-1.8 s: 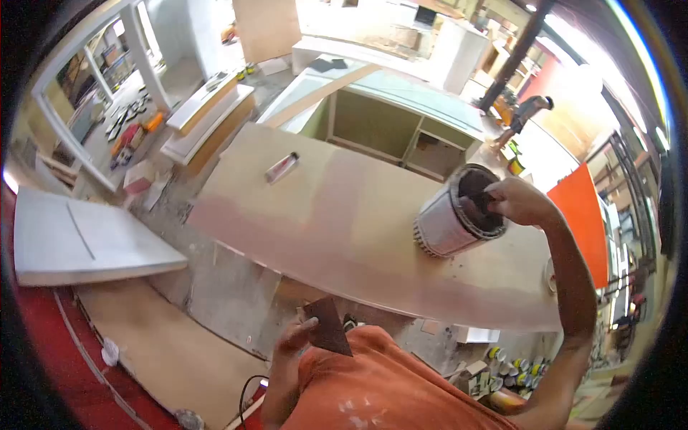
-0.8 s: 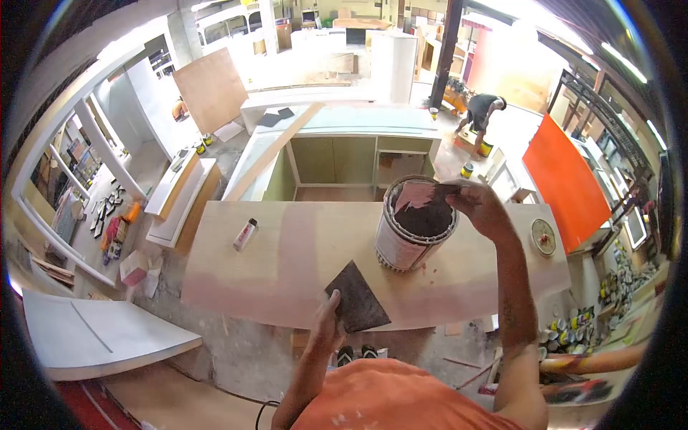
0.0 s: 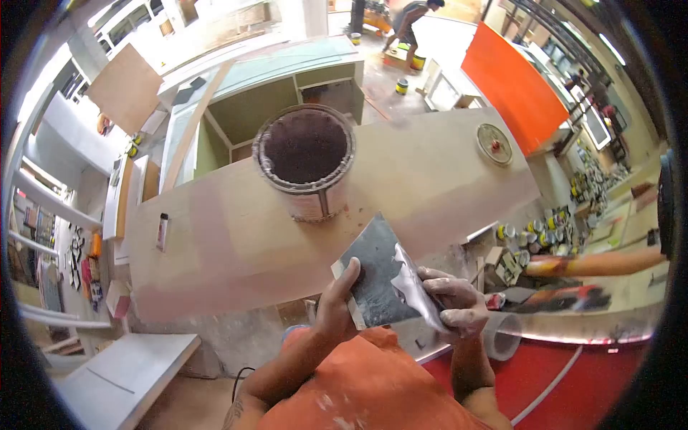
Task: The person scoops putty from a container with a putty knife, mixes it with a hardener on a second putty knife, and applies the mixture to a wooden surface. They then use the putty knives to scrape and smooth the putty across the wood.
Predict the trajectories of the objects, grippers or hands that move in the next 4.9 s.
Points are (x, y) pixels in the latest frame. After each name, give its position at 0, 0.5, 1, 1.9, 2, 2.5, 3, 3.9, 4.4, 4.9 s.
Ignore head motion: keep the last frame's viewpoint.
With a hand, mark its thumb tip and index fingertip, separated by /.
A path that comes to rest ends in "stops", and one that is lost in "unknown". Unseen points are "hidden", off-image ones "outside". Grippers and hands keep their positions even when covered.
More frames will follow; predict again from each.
wide metal putty knife: (378, 274) (407, 298) (422, 293) (431, 297) (416, 264) (422, 277) (419, 282) (425, 305) (353, 226) (353, 218)
wide metal putty knife: (424, 299) (451, 274) (447, 292) (460, 256) (477, 273) (469, 270) (440, 340) (452, 327) (515, 173) (503, 154)
left hand: (357, 263)/(382, 258) (395, 282)/(407, 272) (414, 271)/(421, 265) (417, 272)/(420, 270) (391, 249)/(394, 258) (415, 269)/(418, 256) (409, 258)/(426, 266) (419, 281)/(425, 281) (333, 217)/(331, 214) (336, 208)/(336, 202)
right hand: (437, 319)/(438, 306) (446, 300)/(449, 287) (454, 279)/(453, 264) (459, 266)/(448, 265) (486, 291)/(482, 278) (478, 278)/(473, 272) (427, 359)/(442, 353) (425, 318)/(425, 309) (512, 180)/(510, 166) (506, 164)/(503, 152)

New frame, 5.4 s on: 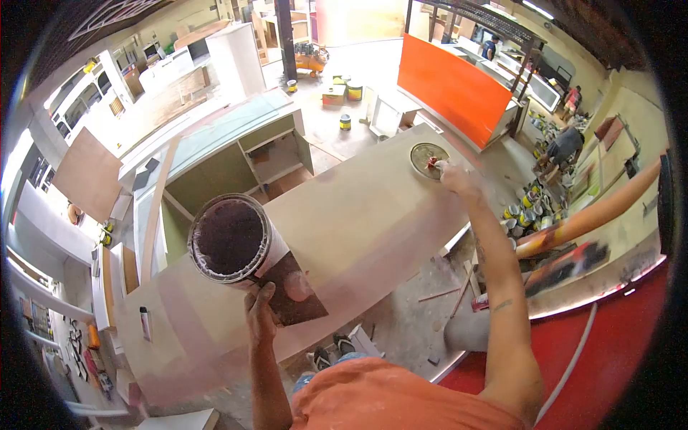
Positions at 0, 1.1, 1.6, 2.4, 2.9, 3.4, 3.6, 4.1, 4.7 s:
wide metal putty knife: (289, 290) (343, 326) (337, 327) (308, 364) (294, 363) (298, 371) (321, 373) (383, 344) (380, 355)
wide metal putty knife: (440, 166) (430, 293) (377, 324) (359, 346) (325, 360) (327, 364) (359, 384) (465, 356) (423, 332)
left hand: (267, 285)/(266, 280) (322, 307)/(343, 303) (318, 326)/(330, 315) (285, 348)/(302, 340) (277, 350)/(291, 346) (284, 365)/(299, 361) (302, 361)/(318, 352) (354, 341)/(368, 334) (373, 358)/(372, 343)
right hand: (448, 174)/(440, 166) (445, 320)/(416, 309) (382, 328)/(388, 322) (356, 362)/(357, 344) (335, 391)/(315, 378) (347, 392)/(327, 380) (373, 405)/(350, 400) (473, 356)/(483, 338) (440, 332)/(441, 319)

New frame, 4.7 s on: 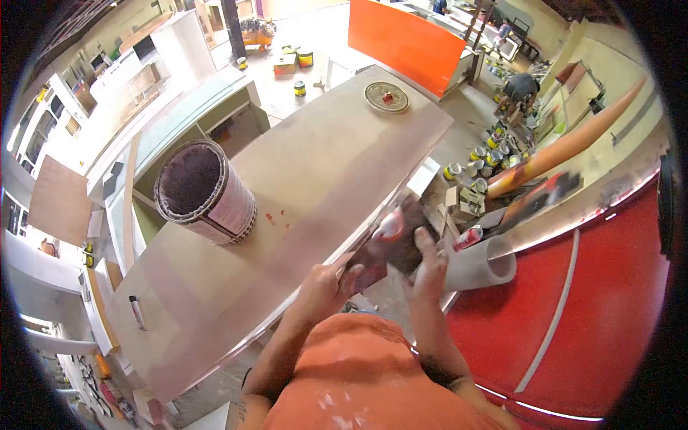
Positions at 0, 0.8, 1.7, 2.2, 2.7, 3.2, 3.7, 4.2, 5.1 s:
wide metal putty knife: (367, 264) (371, 262) (351, 272) (343, 272) (359, 236) (377, 260) (375, 259) (363, 261) (366, 267)
wide metal putty knife: (404, 234) (413, 275) (388, 257) (379, 273) (444, 260) (458, 215) (430, 234) (390, 247) (406, 257)
left hand: (360, 267)/(357, 256) (354, 243)/(367, 245) (331, 260)/(340, 253) (319, 255)/(337, 252) (324, 235)/(343, 231) (361, 255)/(369, 248) (349, 240)/(363, 240) (352, 248)/(359, 243) (354, 255)/(360, 249)
right hand: (421, 229)/(420, 220) (425, 293)/(407, 281) (412, 282)/(389, 271) (399, 295)/(378, 288) (439, 269)/(448, 253) (472, 219)/(472, 205) (435, 257)/(427, 234) (415, 279)/(400, 262) (418, 290)/(407, 276)

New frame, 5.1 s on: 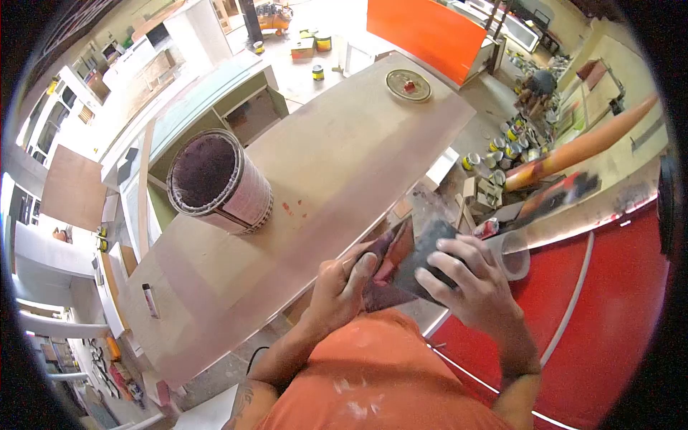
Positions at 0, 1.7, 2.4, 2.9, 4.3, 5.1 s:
wide metal putty knife: (385, 269) (401, 273) (391, 266) (376, 275) (355, 278) (389, 276)
wide metal putty knife: (427, 261) (481, 234) (444, 273) (417, 265) (391, 293) (439, 245)
left hand: (374, 256)/(380, 249) (387, 270)/(393, 253) (369, 249)/(380, 247) (361, 264)/(374, 266) (331, 257)/(351, 248) (377, 267)/(383, 252)
right hand: (436, 295)/(426, 282) (476, 252)/(486, 237) (461, 285)/(454, 273) (436, 301)/(416, 290) (396, 313)/(388, 307) (464, 241)/(465, 229)

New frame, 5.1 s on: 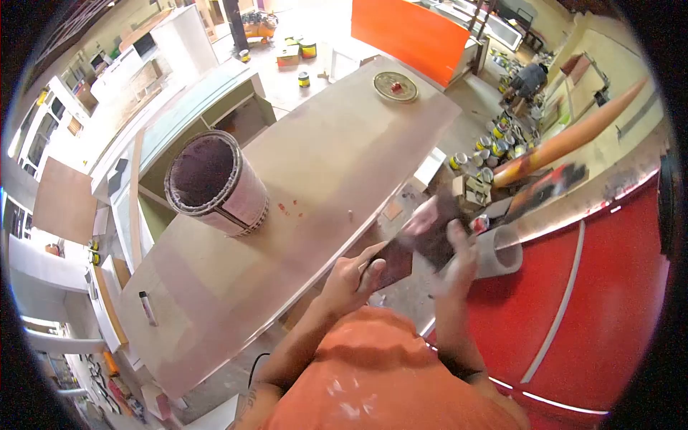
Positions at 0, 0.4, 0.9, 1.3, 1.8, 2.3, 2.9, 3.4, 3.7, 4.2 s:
wide metal putty knife: (389, 263) (411, 266) (381, 268) (351, 253) (324, 273) (321, 273) (322, 241) (336, 240) (290, 244) (281, 257)
wide metal putty knife: (434, 231) (436, 289) (421, 226) (461, 247) (358, 222) (363, 210) (420, 211) (391, 241) (399, 142) (349, 186)
left hand: (377, 255)/(381, 242) (390, 240)/(405, 244) (393, 242)/(405, 261) (323, 242)/(340, 233) (292, 267)/(311, 255) (288, 268)/(307, 255) (300, 252)/(311, 237) (334, 261)/(342, 234) (284, 264)/(281, 251) (274, 276)/(270, 276)
right hand: (458, 226)/(458, 215) (425, 297)/(439, 285) (435, 227)/(424, 211) (421, 272)/(420, 248) (377, 233)/(362, 215) (382, 218)/(361, 210) (419, 229)/(418, 211) (396, 248)/(398, 230) (401, 144)/(403, 138) (354, 198)/(355, 188)

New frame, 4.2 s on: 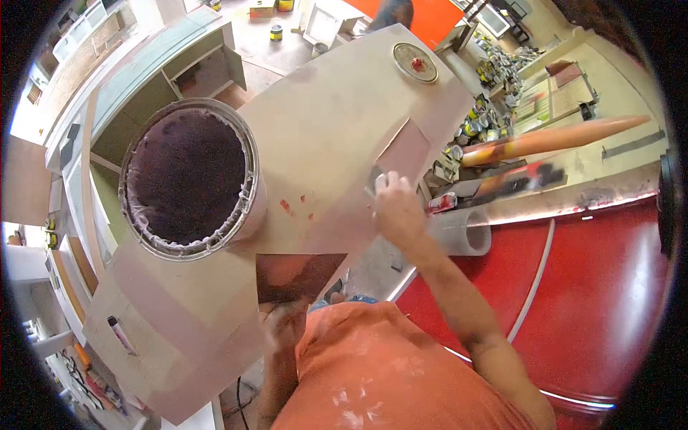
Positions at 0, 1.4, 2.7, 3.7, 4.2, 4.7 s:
wide metal putty knife: (297, 279) (305, 297) (376, 318) (285, 293) (367, 295) (393, 245)
wide metal putty knife: (376, 185) (395, 143) (423, 173) (332, 239) (414, 333) (483, 256)
left hand: (291, 304)/(286, 306) (264, 287)/(278, 273) (338, 304)/(354, 281) (245, 283)/(262, 264) (336, 273)/(360, 259) (383, 270)/(377, 240)
right hand: (383, 200)/(384, 188) (399, 153)/(393, 142) (425, 189)/(415, 167) (348, 258)/(339, 226) (418, 333)/(424, 324) (509, 259)/(500, 245)

